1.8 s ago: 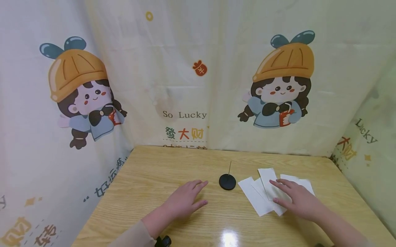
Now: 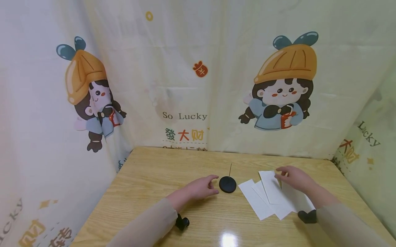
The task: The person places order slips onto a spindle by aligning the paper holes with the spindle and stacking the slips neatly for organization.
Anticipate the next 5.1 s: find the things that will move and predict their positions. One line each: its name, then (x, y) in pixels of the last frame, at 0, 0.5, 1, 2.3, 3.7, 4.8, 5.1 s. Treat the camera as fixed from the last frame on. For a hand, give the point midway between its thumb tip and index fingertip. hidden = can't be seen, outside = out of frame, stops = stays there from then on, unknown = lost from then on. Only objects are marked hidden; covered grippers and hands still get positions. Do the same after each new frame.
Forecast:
white paper order slip: (272, 187) (272, 187) (271, 186) (271, 185) (267, 179) (258, 175) (256, 176)
right hand: (278, 177) (276, 179) (277, 180) (276, 179) (272, 168) (265, 164) (263, 165)

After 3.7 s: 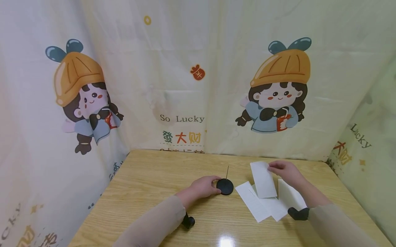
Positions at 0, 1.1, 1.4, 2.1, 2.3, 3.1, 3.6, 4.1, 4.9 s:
white paper order slip: (264, 180) (255, 176) (253, 177) (248, 179) (246, 179) (238, 179) stops
left hand: (221, 188) (221, 188) (221, 188) (221, 179) (223, 174) (228, 167) stops
right hand: (269, 169) (261, 165) (260, 166) (254, 167) (252, 167) (244, 167) (244, 168) (244, 168) (243, 171)

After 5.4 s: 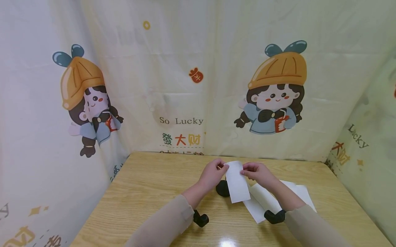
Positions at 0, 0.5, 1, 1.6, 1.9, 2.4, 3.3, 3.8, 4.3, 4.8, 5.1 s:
white paper order slip: (237, 182) (237, 182) (237, 182) (237, 184) (237, 186) (236, 189) (236, 193) (237, 197) stops
left hand: (228, 169) (227, 167) (228, 169) (228, 171) (228, 173) (227, 174) (225, 180) (225, 185) stops
right hand: (241, 172) (240, 173) (243, 177) (242, 179) (242, 181) (243, 186) (243, 191) (243, 196) (243, 198) (244, 196) (247, 193)

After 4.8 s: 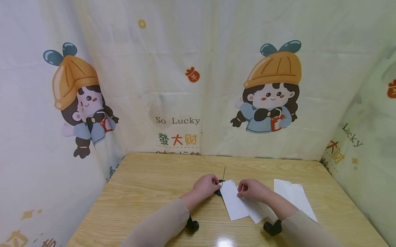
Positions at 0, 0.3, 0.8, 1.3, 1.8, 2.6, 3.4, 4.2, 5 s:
white paper order slip: (266, 209) (266, 209) (266, 209) (266, 209) (266, 209) (266, 201) (265, 201) (262, 195) (257, 189)
right hand: (240, 196) (243, 193) (255, 191) (263, 191) (260, 192) (263, 193) (263, 192) (261, 182) (257, 176)

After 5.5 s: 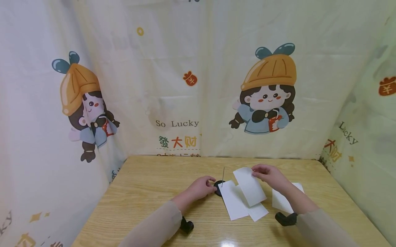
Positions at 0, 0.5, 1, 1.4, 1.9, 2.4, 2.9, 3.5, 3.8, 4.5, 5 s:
white paper order slip: (249, 186) (245, 184) (243, 183) (239, 181) (236, 180) (236, 180) (235, 181) stops
left hand: (217, 187) (216, 180) (219, 175) (222, 171) (225, 167) stops
right hand: (252, 173) (249, 171) (246, 170) (242, 169) (240, 167) (240, 168) (240, 169) (240, 169) (240, 169) (240, 170) (241, 176)

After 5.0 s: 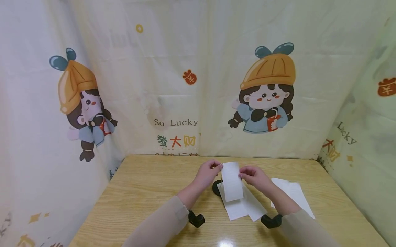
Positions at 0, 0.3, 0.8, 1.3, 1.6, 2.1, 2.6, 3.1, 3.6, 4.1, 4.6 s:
white paper order slip: (232, 181) (232, 181) (233, 183) (233, 183) (234, 186) (233, 189) (234, 192) (233, 196) stops
left hand: (223, 168) (222, 167) (222, 168) (222, 169) (221, 173) (220, 176) (219, 180) (218, 185) stops
right hand: (240, 175) (239, 176) (238, 176) (238, 177) (238, 179) (237, 183) (238, 187) (237, 191) stops

